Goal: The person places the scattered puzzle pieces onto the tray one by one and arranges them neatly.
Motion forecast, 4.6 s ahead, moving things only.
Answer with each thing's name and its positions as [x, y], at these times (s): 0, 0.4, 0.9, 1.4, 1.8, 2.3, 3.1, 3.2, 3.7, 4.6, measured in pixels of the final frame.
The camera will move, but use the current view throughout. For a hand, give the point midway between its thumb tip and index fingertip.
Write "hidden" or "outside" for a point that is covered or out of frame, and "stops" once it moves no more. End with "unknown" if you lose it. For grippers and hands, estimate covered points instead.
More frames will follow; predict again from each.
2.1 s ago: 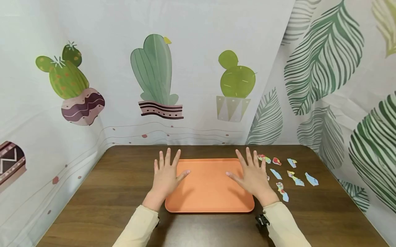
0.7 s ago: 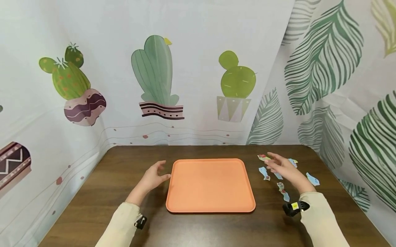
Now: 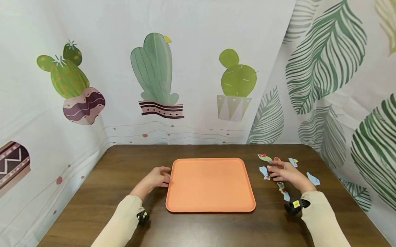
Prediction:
light blue puzzle piece with a red-marked tip: [264, 172] [265, 173] [265, 172] [264, 171] [262, 167] [253, 161] [229, 157] [225, 156] [210, 156] [184, 166]
right hand: [270, 166] [268, 172] [267, 173] [267, 171] [265, 166] [256, 159] [232, 155] [228, 154] [213, 154] [186, 165]

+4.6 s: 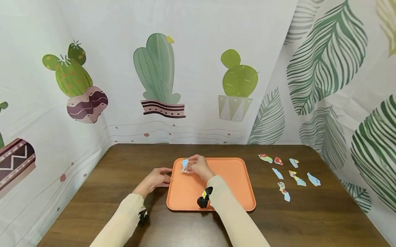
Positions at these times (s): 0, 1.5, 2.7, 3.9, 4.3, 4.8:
right hand: [187, 165] [187, 165] [232, 145] [282, 169] [279, 173] [278, 174]

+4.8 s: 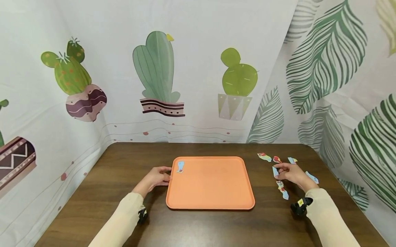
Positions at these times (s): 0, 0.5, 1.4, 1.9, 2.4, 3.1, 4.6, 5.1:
narrow plain light blue puzzle piece: [275, 172] [274, 171] [255, 156] [233, 152] [214, 153] [195, 160] [188, 166] [188, 166]
right hand: [276, 173] [276, 171] [257, 155] [234, 151] [216, 152] [196, 159] [189, 166] [191, 165]

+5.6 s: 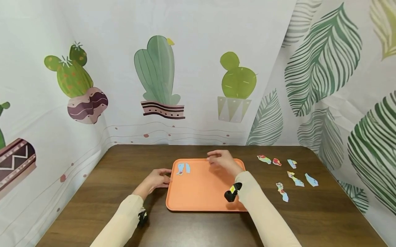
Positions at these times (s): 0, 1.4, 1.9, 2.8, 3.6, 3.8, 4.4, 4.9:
long blue puzzle piece with a multicolored top: [282, 192] [282, 192] [282, 192] [283, 192] [283, 188] [279, 185] [260, 171] [243, 163]
right hand: [208, 157] [275, 170] [286, 181] [284, 189] [282, 185] [280, 181] [262, 167] [245, 159]

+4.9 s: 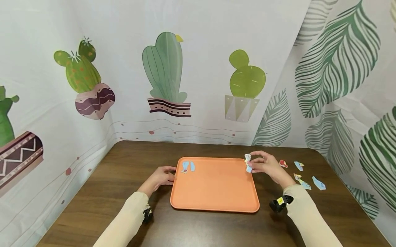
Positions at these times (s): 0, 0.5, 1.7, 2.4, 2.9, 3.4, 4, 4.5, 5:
long blue puzzle piece with a multicolored top: [249, 163] [234, 159] [203, 162] [199, 167] stops
right hand: [251, 160] [237, 156] [205, 159] [201, 165] [201, 166] [202, 166] [214, 158] [235, 153] [266, 155]

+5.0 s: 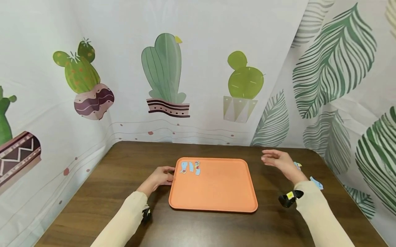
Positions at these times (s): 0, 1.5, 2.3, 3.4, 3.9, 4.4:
long blue puzzle piece with a yellow top: hidden [298, 183] [298, 183] [274, 168] [259, 163] [243, 160]
right hand: [264, 155] [301, 180] [299, 182] [276, 166] [261, 160] [246, 157]

